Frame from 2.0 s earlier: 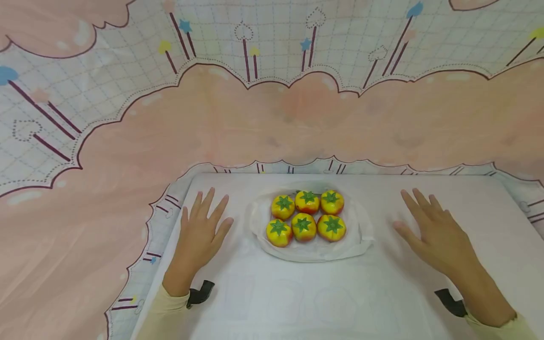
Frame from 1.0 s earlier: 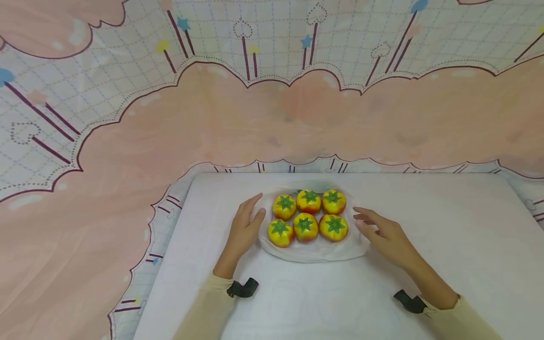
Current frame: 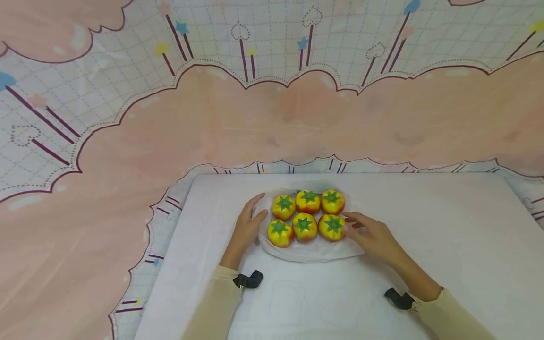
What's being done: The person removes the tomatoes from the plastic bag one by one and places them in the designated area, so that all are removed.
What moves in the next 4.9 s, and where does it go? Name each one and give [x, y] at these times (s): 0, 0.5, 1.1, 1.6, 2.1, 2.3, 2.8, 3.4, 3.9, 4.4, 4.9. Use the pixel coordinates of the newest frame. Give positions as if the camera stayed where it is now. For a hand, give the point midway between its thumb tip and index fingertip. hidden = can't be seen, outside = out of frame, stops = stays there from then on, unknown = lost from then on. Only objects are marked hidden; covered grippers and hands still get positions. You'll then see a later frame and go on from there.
yellow-red tomato: [332, 228] [332, 225] [332, 225] [332, 226] [335, 227] [337, 226] [341, 225] [348, 219] [356, 215] [366, 212] [373, 205]
right hand: [337, 222] [333, 225] [330, 226] [331, 226] [333, 227] [335, 227] [340, 226] [347, 220] [355, 215] [366, 213] [374, 206]

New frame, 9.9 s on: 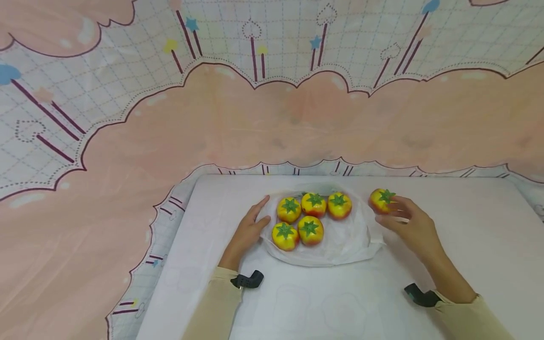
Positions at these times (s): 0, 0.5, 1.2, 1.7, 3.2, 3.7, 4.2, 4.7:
yellow-red tomato: [339, 205] [339, 205] [339, 205] [339, 206] [341, 206] [345, 205] [350, 205] [354, 207]
right hand: [377, 206] [359, 204] [341, 200] [337, 201] [334, 203] [340, 202] [344, 202] [348, 204]

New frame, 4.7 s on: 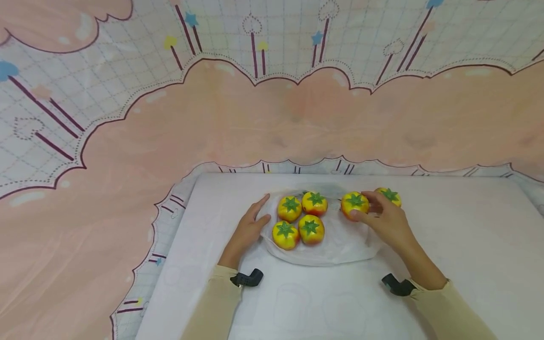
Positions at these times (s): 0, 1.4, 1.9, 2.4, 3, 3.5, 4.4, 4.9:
yellow-red tomato: [355, 206] [382, 210] [392, 210] [401, 207] [408, 203] [416, 201] stops
right hand: [350, 202] [378, 205] [388, 206] [399, 203] [406, 199] [416, 196] stops

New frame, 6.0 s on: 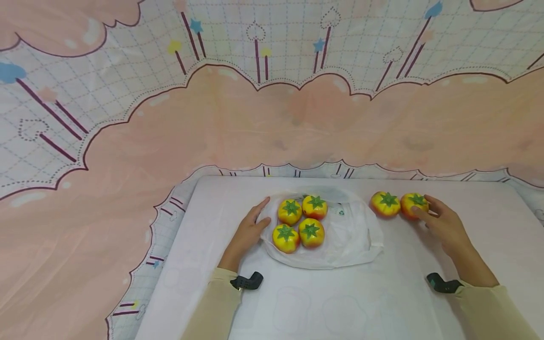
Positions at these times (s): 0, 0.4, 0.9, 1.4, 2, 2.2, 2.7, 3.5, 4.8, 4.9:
right hand: [414, 199] [414, 199] [419, 196] [399, 195] [356, 209] [342, 215] [321, 224] [307, 232] [310, 231] [311, 231]

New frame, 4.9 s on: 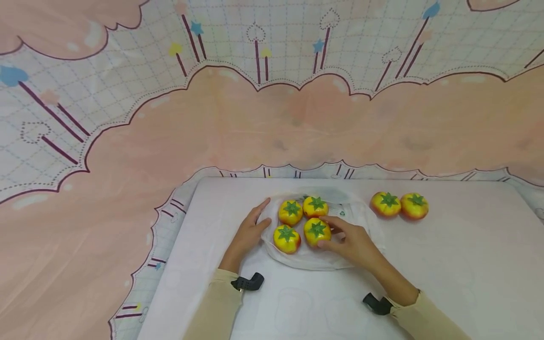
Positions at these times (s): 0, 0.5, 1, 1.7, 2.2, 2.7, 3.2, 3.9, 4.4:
yellow-red tomato: [317, 232] [325, 228] [332, 224] [346, 219] [355, 217] [362, 214] [371, 212] [389, 207] [405, 201]
right hand: [312, 231] [320, 227] [329, 224] [343, 218] [353, 214] [360, 211] [370, 208] [389, 205] [404, 199]

